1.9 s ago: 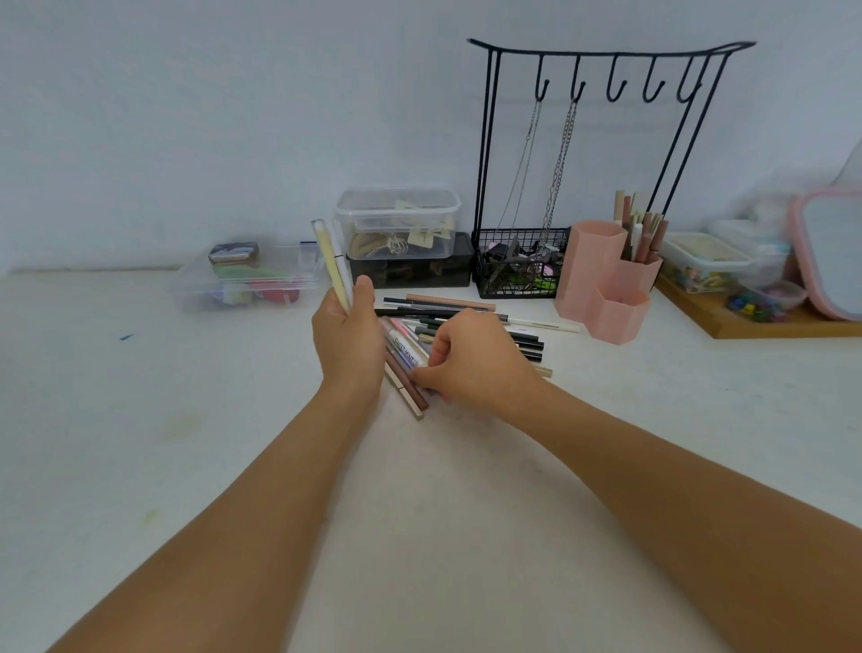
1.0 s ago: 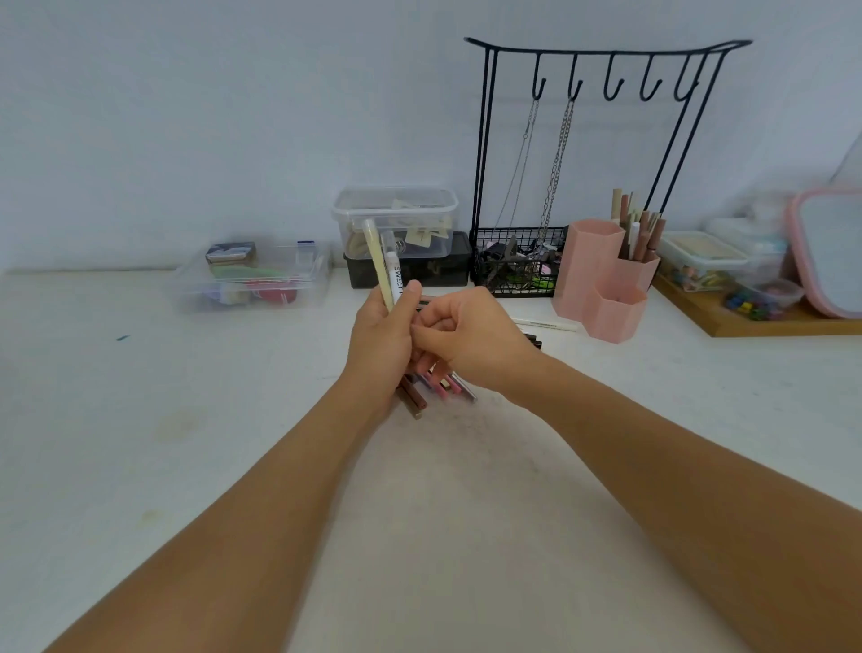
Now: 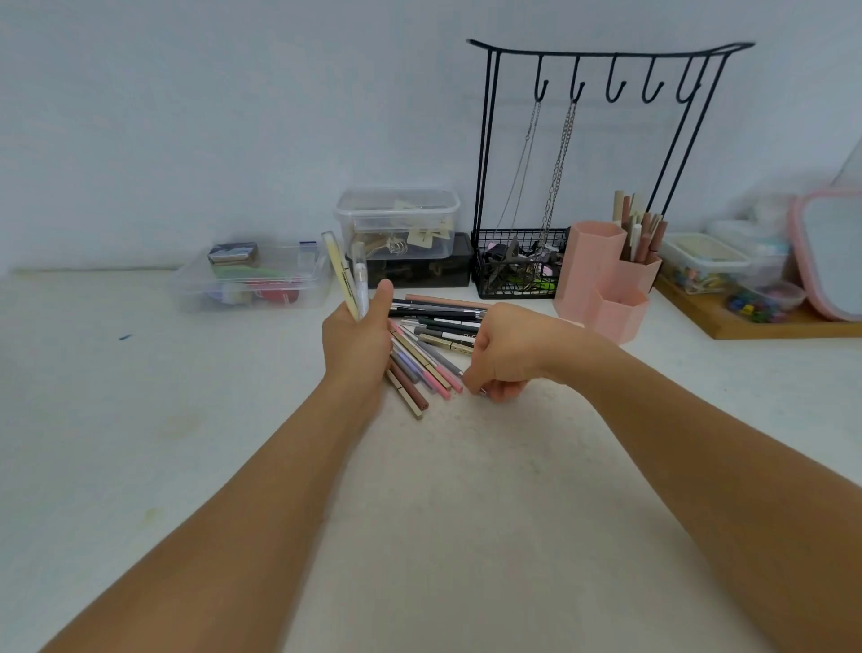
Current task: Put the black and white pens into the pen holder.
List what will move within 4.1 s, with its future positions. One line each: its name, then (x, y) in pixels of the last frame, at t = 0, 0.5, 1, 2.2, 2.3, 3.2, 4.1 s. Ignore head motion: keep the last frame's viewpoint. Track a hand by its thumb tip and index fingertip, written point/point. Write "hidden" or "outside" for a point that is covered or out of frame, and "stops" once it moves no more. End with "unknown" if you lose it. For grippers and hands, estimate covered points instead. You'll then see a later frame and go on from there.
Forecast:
bunch of black and white pens: (350, 288) (374, 287) (373, 282) (367, 277) stops
slim silver-gray pen: (448, 366) (400, 276) (372, 252) (368, 259) (369, 259) (365, 259) (358, 258)
slim black pen: hidden hidden (481, 339) (478, 326) (467, 297) (378, 275) (367, 263)
white pen with gray cap: hidden hidden (462, 345) (462, 345) (462, 345) (462, 345) (425, 273)
left hand: (382, 278)/(385, 307) (443, 289)/(423, 301) (405, 273)/(400, 312) (397, 278)/(403, 316) (397, 274)/(409, 311) (402, 276)/(405, 306) (403, 263)/(398, 313)
right hand: (471, 385)/(481, 386) (426, 342)/(422, 342) (471, 315)/(474, 316) (516, 340)/(523, 346) (502, 323)/(508, 332) (483, 330)/(482, 327) (448, 316)/(446, 319)

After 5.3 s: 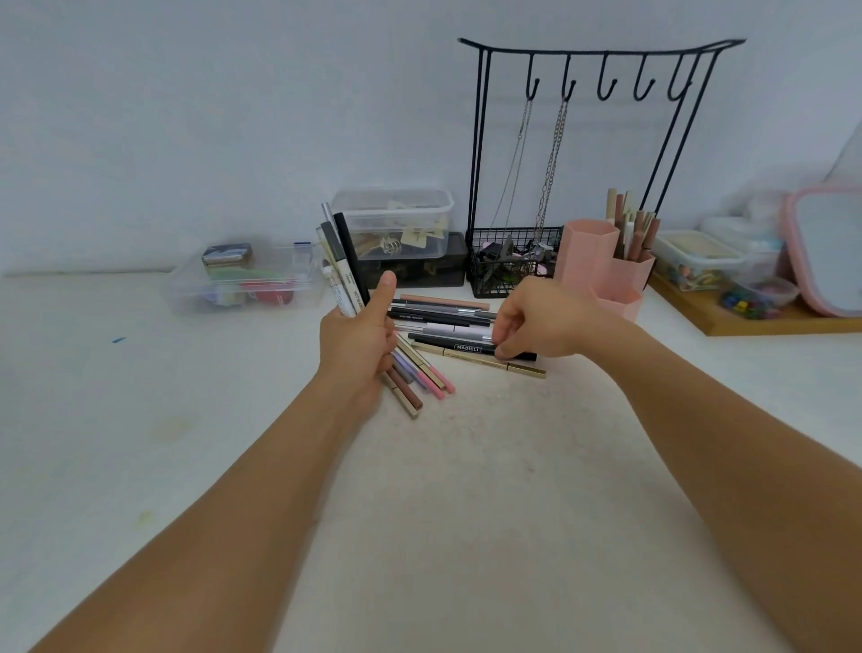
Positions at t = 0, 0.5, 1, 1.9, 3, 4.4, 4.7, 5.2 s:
bunch of black and white pens: (347, 276) (358, 277) (382, 279) (362, 279) (376, 277) (345, 280) (353, 280) (365, 278)
slim black pen: (352, 261) (365, 260) (391, 257) hidden hidden hidden hidden hidden
white pen with gray cap: (345, 275) (362, 274) (382, 272) (364, 277) hidden hidden hidden hidden
black marker with white lettering: (469, 346) (455, 295) (409, 283) (373, 270) hidden hidden hidden hidden
pale lavender-white pen: (455, 334) (455, 334) (456, 333) (458, 331) (393, 273) (354, 275) (361, 275) hidden
slim silver pen: hidden hidden hidden (453, 312) hidden (444, 307) (410, 258) (382, 274)
left hand: (392, 273)/(374, 313) (401, 264)/(383, 312) (423, 264)/(438, 309) (414, 283)/(397, 314) (431, 278)/(424, 306) (389, 279)/(378, 308) (395, 272)/(403, 299) (410, 270)/(420, 306)
right hand: (495, 351)/(493, 345) (472, 319)/(473, 317) (414, 322)/(415, 316) (496, 336)/(496, 327) (412, 331)/(414, 320) (498, 328)/(495, 330) (441, 310)/(433, 315) (415, 330)/(411, 338)

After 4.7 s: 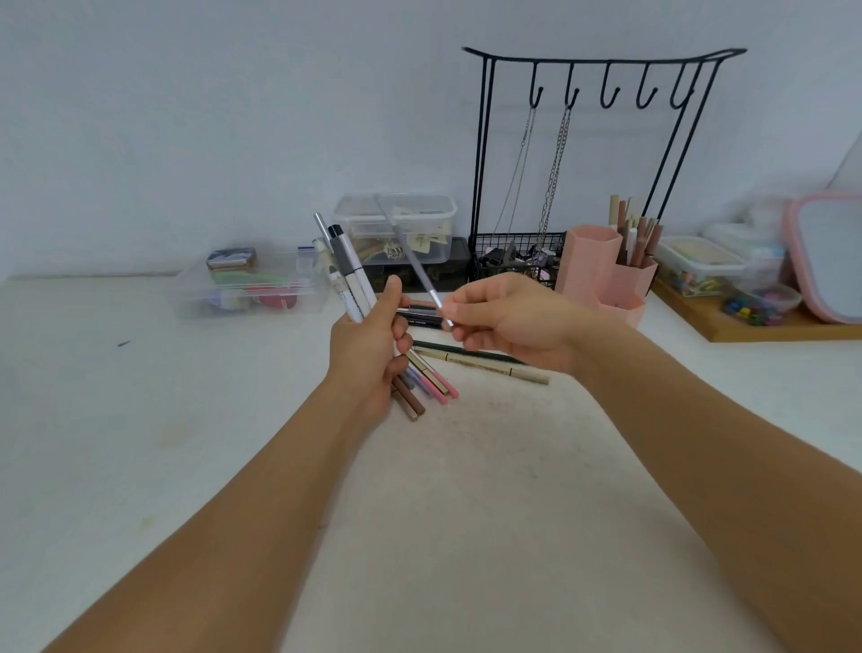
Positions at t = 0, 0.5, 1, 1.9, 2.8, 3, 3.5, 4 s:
bunch of black and white pens: (357, 285) (369, 283) (358, 283) (380, 281) (367, 283) (359, 286) (359, 285) (379, 283)
slim silver pen: (414, 264) (387, 280) (360, 259) (388, 250) hidden hidden hidden hidden
white pen with gray cap: hidden (528, 327) (528, 327) (427, 264) (374, 274) (364, 276) hidden hidden
dark green pen: (471, 353) (471, 353) (471, 353) (471, 353) (471, 353) (474, 353) (465, 306) (413, 279)
left hand: (399, 277)/(407, 305) (414, 276)/(424, 311) (404, 278)/(399, 309) (409, 264)/(425, 317) (412, 294)/(408, 315) (405, 295)/(400, 313) (409, 286)/(398, 316) (416, 273)/(430, 314)
right hand: (445, 315)/(436, 321) (419, 336)/(415, 343) (514, 307)/(514, 298) (432, 296)/(429, 294) (460, 312)/(456, 308) (492, 348)/(488, 343) (489, 321)/(490, 330) (421, 310)/(421, 312)

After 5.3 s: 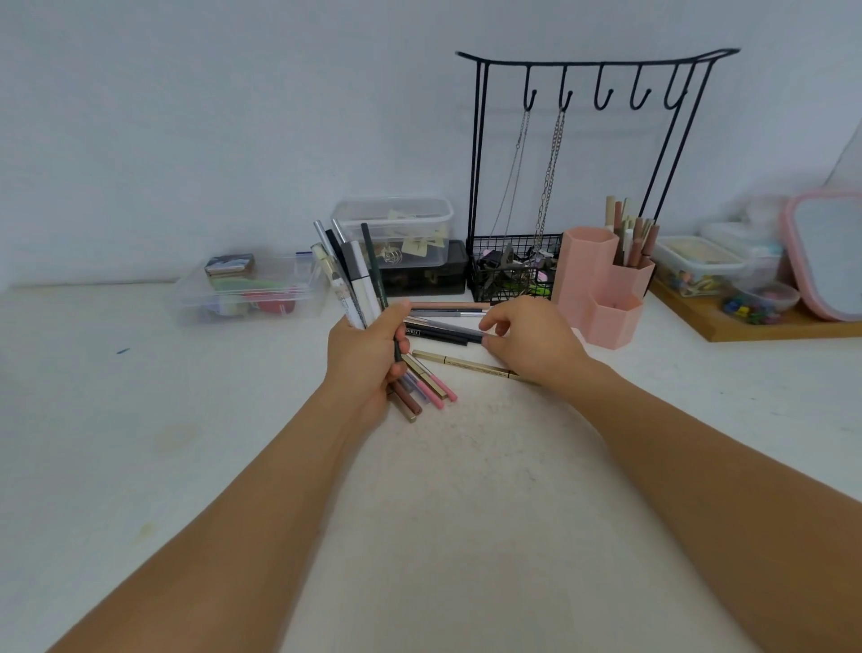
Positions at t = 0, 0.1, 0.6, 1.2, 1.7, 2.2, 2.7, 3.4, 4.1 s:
bunch of black and white pens: (360, 292) (354, 292) (350, 294) (351, 285) (350, 288) (368, 285) (368, 290) (378, 284) (515, 315)
dark green pen: (379, 283) (370, 283) (361, 289) (368, 278) (364, 284) (385, 274) (382, 282) (398, 268) hidden
slim black pen: (446, 333) (446, 333) (441, 321) (378, 267) (357, 273) (375, 261) (371, 268) hidden hidden
slim gray pen: hidden hidden hidden hidden (476, 346) (476, 346) (460, 330) (398, 257) hidden
left hand: (406, 303)/(394, 317) (400, 310)/(390, 322) (393, 302)/(384, 316) (410, 277)/(397, 303) (403, 298)/(406, 312) (417, 308)/(405, 316) (418, 304)/(413, 316) (446, 303)/(436, 309) (532, 374)/(520, 358)
right hand: (486, 335)/(480, 327) (486, 336)/(473, 330) (493, 330)/(489, 342) (416, 327)/(412, 327) (464, 315)/(463, 310) (446, 293)/(434, 290) (500, 340)/(502, 349) (420, 345)/(413, 338) (483, 298)/(486, 301)

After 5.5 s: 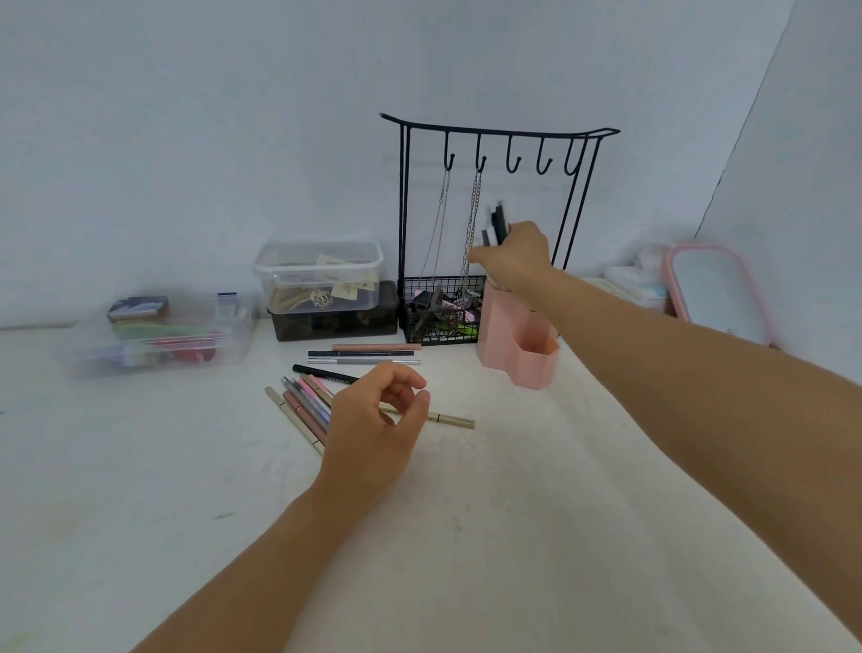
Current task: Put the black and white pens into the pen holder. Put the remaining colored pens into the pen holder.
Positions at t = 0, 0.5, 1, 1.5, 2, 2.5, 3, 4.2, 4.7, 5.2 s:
bunch of black and white pens: (500, 242) (505, 261) (509, 281) stops
dusty pink pen: (377, 347) (377, 347) (377, 347) (377, 347) (377, 347) (377, 347) (363, 369) (244, 350) (257, 343) (268, 336)
thick black pen: (330, 374) (330, 374) (330, 374) (330, 374) (330, 374) (330, 374) (330, 374) (326, 391) (316, 344) (271, 363)
slim dark navy pen: (361, 353) (361, 353) (361, 353) (361, 353) (361, 353) (337, 371) (337, 419) stops
lavender and silver pen: (366, 361) (366, 361) (366, 361) (366, 361) (359, 369) (341, 376) (342, 408) stops
left hand: (420, 393)/(424, 387) (417, 392)/(420, 386) (311, 353)/(309, 348) (315, 366)/(318, 362) (319, 365)/(322, 363) (300, 369)/(304, 365) (306, 364)/(307, 364) (262, 345)/(284, 366) (293, 332)/(307, 351) (288, 333)/(310, 362)
right hand: (471, 257)/(493, 253) (478, 264)/(492, 246) (375, 350)/(370, 332) (455, 351)/(441, 351) (429, 352)/(406, 338) (399, 360)/(394, 361) (399, 382)/(400, 375) (365, 393)/(371, 390) (352, 357)/(364, 366) (332, 380)/(339, 384)

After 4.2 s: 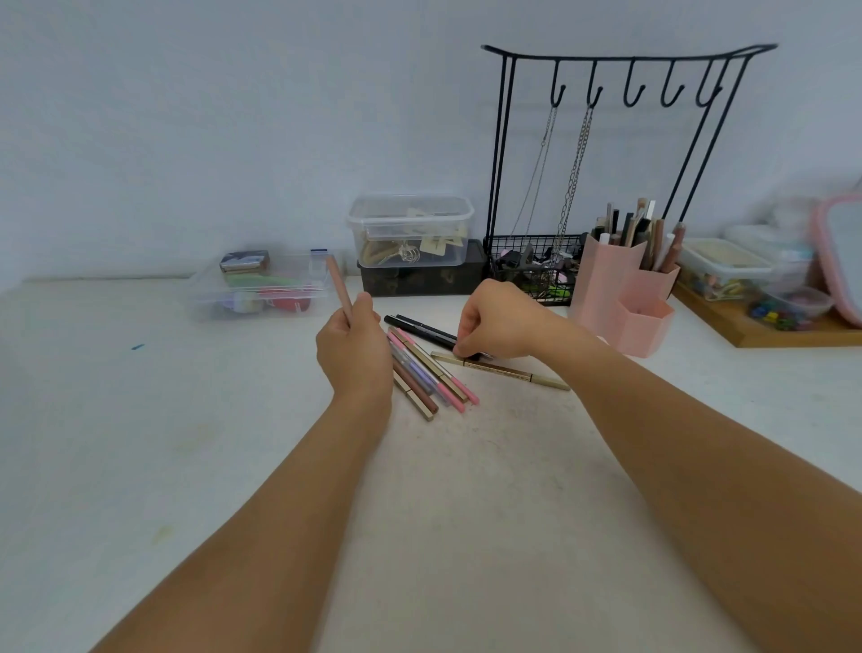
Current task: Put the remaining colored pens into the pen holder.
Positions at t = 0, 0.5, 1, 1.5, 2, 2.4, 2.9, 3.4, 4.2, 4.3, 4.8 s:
dusty pink pen: (343, 295) (356, 287) (367, 281) (355, 280) (390, 276) (383, 279) hidden hidden (360, 261) (358, 272) hidden
thick black pen: (427, 335) (428, 278) (384, 295) (361, 272) (395, 264) (385, 265) (372, 258) (361, 271) (381, 262) (378, 263) (346, 272)
beige-gold pen: (501, 370) (501, 370) (501, 370) (501, 370) (438, 295) (415, 297) (367, 273) (346, 277) (367, 271) (365, 272) (332, 275)
slim dark navy pen: (435, 330) (435, 330) (435, 330) (435, 330) (435, 330) (435, 330) (435, 330) (450, 342) (387, 282) (384, 282) (342, 267)
left hand: (358, 293)/(378, 314) (388, 280)/(401, 300) (384, 280)/(405, 311) (370, 277)/(394, 312) (412, 285)/(430, 314) (400, 277)/(432, 311) (394, 271)/(397, 314) (381, 286)/(386, 325) (398, 281)/(420, 300) (390, 280)/(414, 304) (367, 282)/(376, 316)
right hand: (453, 349)/(459, 347) (445, 309)/(457, 318) (425, 331)/(431, 335) (494, 378)/(513, 369) (438, 304)/(439, 311) (417, 309)/(424, 315) (445, 289)/(447, 294) (453, 359)/(482, 359) (402, 333)/(403, 335) (399, 335)/(401, 336) (452, 375)/(453, 374)

